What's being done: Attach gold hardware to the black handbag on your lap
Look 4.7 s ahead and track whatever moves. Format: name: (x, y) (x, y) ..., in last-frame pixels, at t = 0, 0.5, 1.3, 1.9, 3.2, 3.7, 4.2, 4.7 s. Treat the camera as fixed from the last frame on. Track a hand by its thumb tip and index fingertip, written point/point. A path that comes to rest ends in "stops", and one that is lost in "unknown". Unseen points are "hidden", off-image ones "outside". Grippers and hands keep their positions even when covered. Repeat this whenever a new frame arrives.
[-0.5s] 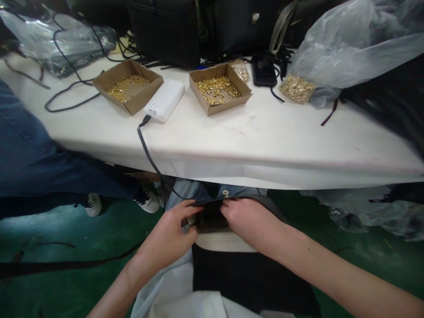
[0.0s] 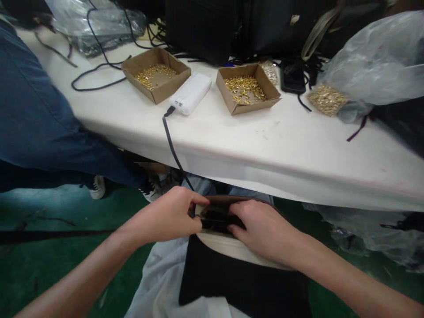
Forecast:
right hand: (234, 224)/(234, 221) (246, 224)/(242, 226) (235, 217)/(233, 218) (225, 213)/(221, 212) (237, 218)/(227, 208) (237, 208)/(241, 217) (233, 213)/(238, 224) (230, 215)/(236, 226)

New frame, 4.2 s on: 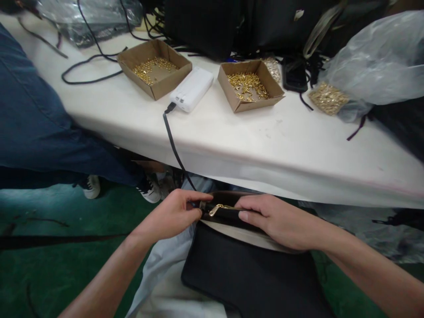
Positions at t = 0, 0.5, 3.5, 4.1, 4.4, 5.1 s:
black handbag with beige lining: (246, 250) (246, 252) (244, 247) (243, 245) (239, 245) (237, 249)
small gold hardware piece: hidden hidden (242, 95) (215, 205) (214, 207) (218, 203)
left hand: (199, 214)/(217, 200) (198, 209)/(212, 207) (224, 201)/(205, 211) (221, 196)/(206, 207) (222, 201)/(209, 209) (222, 198)/(210, 209)
right hand: (237, 213)/(242, 224) (235, 216)/(240, 227) (241, 87)/(243, 94) (221, 205)/(219, 211) (225, 213)/(213, 217) (221, 231)/(211, 233)

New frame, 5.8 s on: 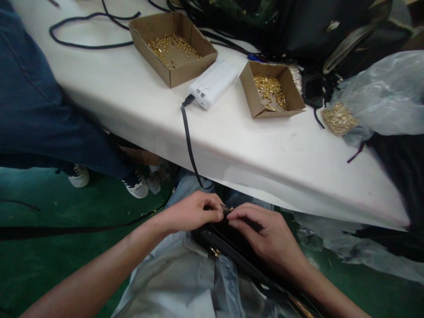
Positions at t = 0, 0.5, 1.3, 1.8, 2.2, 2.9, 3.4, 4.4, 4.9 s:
black handbag with beige lining: (252, 263) (253, 256) (250, 262) (254, 262) (249, 269) (245, 270) (240, 270) hidden hidden
left hand: (225, 218)/(219, 223) (226, 218)/(222, 227) (226, 226)/(233, 233) (220, 225)/(237, 213) (218, 234)/(233, 212) (218, 235)/(238, 214) (217, 228)/(220, 209) unknown
right hand: (233, 219)/(228, 224) (234, 221)/(230, 226) (235, 233)/(228, 228) (232, 259)/(235, 257) (232, 265)/(238, 264) (233, 237)/(234, 237) (231, 232)/(229, 233) unknown

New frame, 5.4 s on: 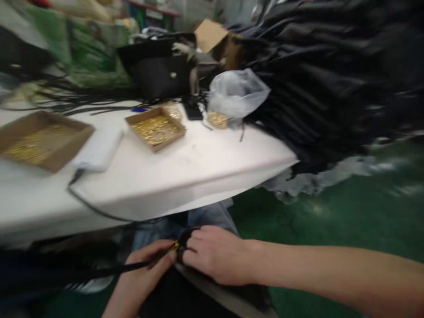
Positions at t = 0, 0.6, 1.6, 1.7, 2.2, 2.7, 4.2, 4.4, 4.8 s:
black handbag with beige lining: (215, 283) (190, 290) (197, 281) (197, 279) (198, 275) (201, 273) (185, 278) stops
small gold hardware piece: hidden hidden (172, 237) (173, 236) (174, 234) (172, 234) (182, 242) hidden hidden
left hand: (175, 250)/(170, 250) (172, 245)/(172, 249) (170, 235)/(167, 248) (169, 233)/(165, 246) (168, 230)/(164, 243) (171, 230)/(165, 241) (158, 255)/(167, 275) (161, 265)/(174, 276) (166, 277)/(176, 248)
right hand: (187, 266)/(188, 265) (181, 261)/(177, 261) (181, 240)/(173, 246) (181, 238)/(174, 244) (182, 235)/(177, 241) (179, 234)/(175, 240) (190, 242)/(182, 246) (191, 244)/(185, 249) (197, 251)/(187, 253)

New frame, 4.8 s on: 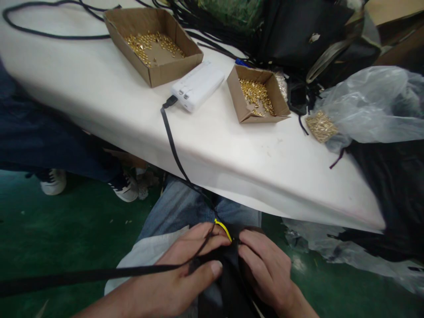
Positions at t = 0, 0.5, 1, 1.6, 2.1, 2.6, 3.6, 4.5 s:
black handbag with beige lining: (235, 284) (233, 287) (232, 290) (238, 285) (239, 285) (240, 295) (247, 305) (246, 313)
small gold hardware piece: hidden hidden (234, 245) (233, 246) (237, 246) (238, 256) hidden hidden
left hand: (218, 266)/(232, 242) (215, 272)/(238, 246) (209, 271)/(227, 249) (230, 234)/(244, 232) (233, 234)/(245, 233) (240, 244)/(249, 251) (233, 260)/(238, 262) (237, 275)/(236, 293)
right hand: (248, 258)/(234, 250) (251, 264)/(236, 255) (250, 259)/(235, 253) (245, 255)/(235, 255) (248, 258)/(242, 256) (247, 262)/(244, 269) (252, 270)/(253, 268) (257, 293)/(248, 290)

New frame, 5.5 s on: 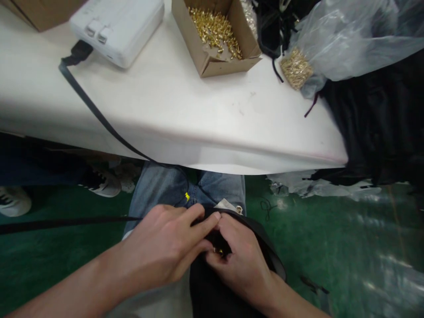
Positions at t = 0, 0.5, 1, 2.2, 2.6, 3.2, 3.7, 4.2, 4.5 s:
black handbag with beige lining: (235, 265) (239, 263) (234, 263) (226, 258) (225, 259) (224, 257) (227, 258) (230, 254) (229, 254)
left hand: (206, 240)/(221, 219) (204, 219)/(211, 221) (197, 225)/(206, 225) (189, 242)/(203, 224) (185, 245)/(200, 226) (189, 249)/(205, 230) (192, 246)/(207, 227) (191, 241)/(208, 215) (182, 239)/(208, 215)
right hand: (214, 241)/(208, 236) (210, 238)/(210, 239) (208, 245)/(203, 242) (204, 257)/(197, 252) (201, 264)/(192, 257) (202, 267)/(190, 261) (201, 252)/(195, 248) (208, 244)/(202, 241) (209, 243)/(205, 247)

